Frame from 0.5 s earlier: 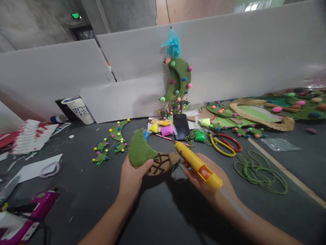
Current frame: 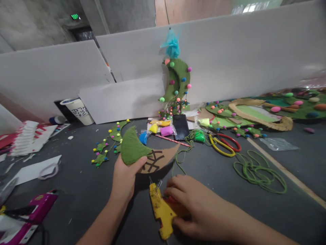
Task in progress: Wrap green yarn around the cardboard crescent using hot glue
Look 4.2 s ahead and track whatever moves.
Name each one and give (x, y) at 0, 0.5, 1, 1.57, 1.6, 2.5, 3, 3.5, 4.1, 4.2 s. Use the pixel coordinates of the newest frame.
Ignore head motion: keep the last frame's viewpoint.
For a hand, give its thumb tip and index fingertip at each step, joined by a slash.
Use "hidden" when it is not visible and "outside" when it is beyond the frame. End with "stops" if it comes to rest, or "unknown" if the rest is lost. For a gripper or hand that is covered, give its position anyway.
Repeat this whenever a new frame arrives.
yarn-wrapped cardboard crescent: (142, 155) (160, 174) (163, 175) (164, 176) (164, 176) (166, 176) (168, 176) (168, 175) (170, 172) (170, 172)
yellow hot glue gun: (164, 211) (174, 214) stops
left hand: (147, 156)/(138, 147) (167, 175)/(159, 164) (171, 178)/(163, 167) (172, 178)/(164, 167) (172, 178)/(164, 168) (171, 178)/(164, 167) (171, 177)/(164, 162) (169, 176)/(163, 162) (163, 166)/(165, 161) (161, 165)/(164, 161)
right hand: (176, 214)/(169, 204) (179, 176)/(177, 175) (185, 173)/(186, 180) (184, 175)/(185, 181) (183, 176)/(185, 181) (183, 176)/(181, 181) (186, 176)/(186, 180) (184, 178)/(183, 179) (186, 175)/(185, 176) (186, 175)/(186, 176)

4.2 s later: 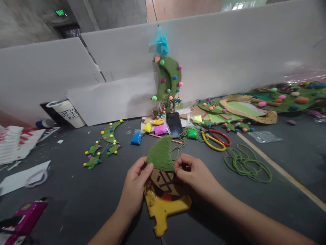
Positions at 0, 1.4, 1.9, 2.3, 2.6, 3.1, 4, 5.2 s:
yarn-wrapped cardboard crescent: (162, 170) (160, 175) (159, 174) (158, 175) (159, 175) (158, 176) (157, 173) (144, 171)
green yarn strand: (175, 154) (174, 155) (174, 155) (174, 155) (174, 155) (174, 155) (174, 151) (170, 160)
left hand: (154, 164)/(157, 160) (150, 159)/(156, 168) (165, 175)/(159, 166) (166, 177)/(160, 166) (165, 174)/(160, 165) (163, 174)/(158, 163) (159, 169)/(157, 163) (146, 162)/(146, 157)
right hand: (179, 172)/(179, 174) (174, 177)/(174, 180) (173, 176)/(173, 178) (174, 177)/(174, 179) (174, 179)/(173, 179) (169, 177)/(170, 179) (170, 172)/(170, 179) (177, 156)/(175, 161)

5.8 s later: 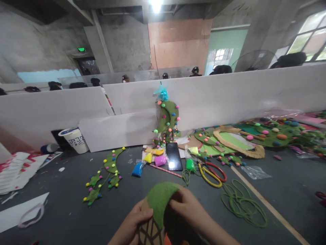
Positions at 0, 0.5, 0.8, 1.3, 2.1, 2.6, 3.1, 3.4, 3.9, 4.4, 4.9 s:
yarn-wrapped cardboard crescent: (154, 216) (142, 199) (144, 207) (139, 213) (104, 205) (133, 215) (149, 211) (150, 212) (149, 199) (138, 187) (134, 182)
green yarn strand: (184, 180) (163, 187) (160, 189) (169, 190) (200, 173) (204, 192) (198, 191) (196, 190) (168, 190) (196, 189) (196, 189)
left hand: (156, 211)/(159, 200) (141, 184)/(146, 179) (145, 190)/(152, 183) (142, 195)/(148, 190) (106, 186)/(110, 169) (139, 197)/(146, 191) (151, 200)/(153, 189) (153, 200)/(155, 191) (148, 187)/(148, 182) (136, 179)/(134, 174) (134, 180)/(130, 174)
right hand: (167, 204)/(162, 197) (167, 193)/(165, 187) (169, 181)/(167, 183) (168, 179)/(168, 186) (204, 176)/(199, 173) (160, 195)/(154, 199) (163, 195)/(159, 199) (166, 187)/(158, 187) (172, 188)/(173, 193) outside outside

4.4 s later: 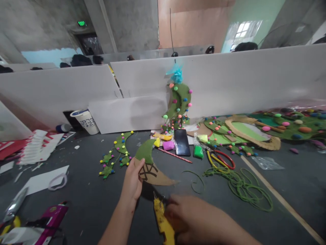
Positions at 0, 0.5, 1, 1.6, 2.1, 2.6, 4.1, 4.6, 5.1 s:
yellow hot glue gun: (164, 221) (162, 228) (187, 184) (186, 179) (187, 179) hidden (185, 179) stops
left hand: (146, 160)/(144, 156) (144, 161)/(140, 156) (152, 164)/(147, 156) (158, 167)/(152, 157) stops
right hand: (179, 236)/(169, 219) (180, 229)/(171, 219) (181, 186)/(178, 181) (178, 184)/(184, 189) (179, 184)/(184, 190) unknown

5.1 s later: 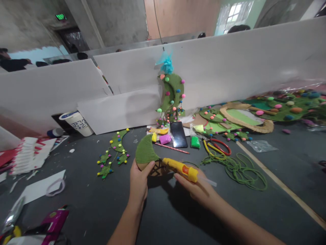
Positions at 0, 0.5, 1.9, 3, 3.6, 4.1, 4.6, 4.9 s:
yarn-wrapped cardboard crescent: (148, 159) (148, 159) (142, 157) (150, 163) (157, 161) (163, 166) stops
yellow hot glue gun: (181, 169) (181, 168) (165, 209) stops
green yarn strand: (203, 163) (203, 163) (202, 165) (172, 172) (178, 166) (178, 167) (178, 169) (177, 170)
left hand: (154, 162)/(147, 153) (154, 161)/(147, 154) (144, 157)/(136, 150) (153, 163)/(148, 154) (162, 164)/(157, 156) (168, 168)/(164, 162) (168, 167)/(162, 162) (170, 170)/(163, 163)
right hand: (175, 175)/(174, 177) (175, 175)/(175, 178) (179, 180)/(175, 182) (176, 172)/(173, 173) (181, 167)/(179, 171) (180, 167)/(179, 171) (180, 170)/(179, 173) (179, 172)/(178, 174)

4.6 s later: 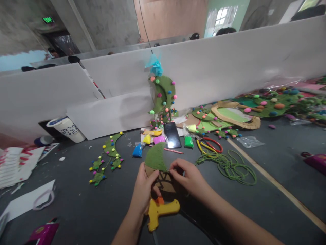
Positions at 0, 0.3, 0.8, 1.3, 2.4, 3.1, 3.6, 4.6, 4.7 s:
yarn-wrapped cardboard crescent: (158, 170) (158, 171) (159, 173) (157, 175) (159, 177) (158, 177) (158, 177) (160, 179) (160, 179)
green yarn strand: (170, 171) (169, 172) (169, 174) (167, 177) stops
right hand: (173, 172)/(172, 174) (172, 174)/(171, 176) (170, 175)/(172, 178) (168, 180)/(169, 184) (168, 177)/(171, 179) (169, 173)/(170, 179) (169, 176)/(168, 179) stops

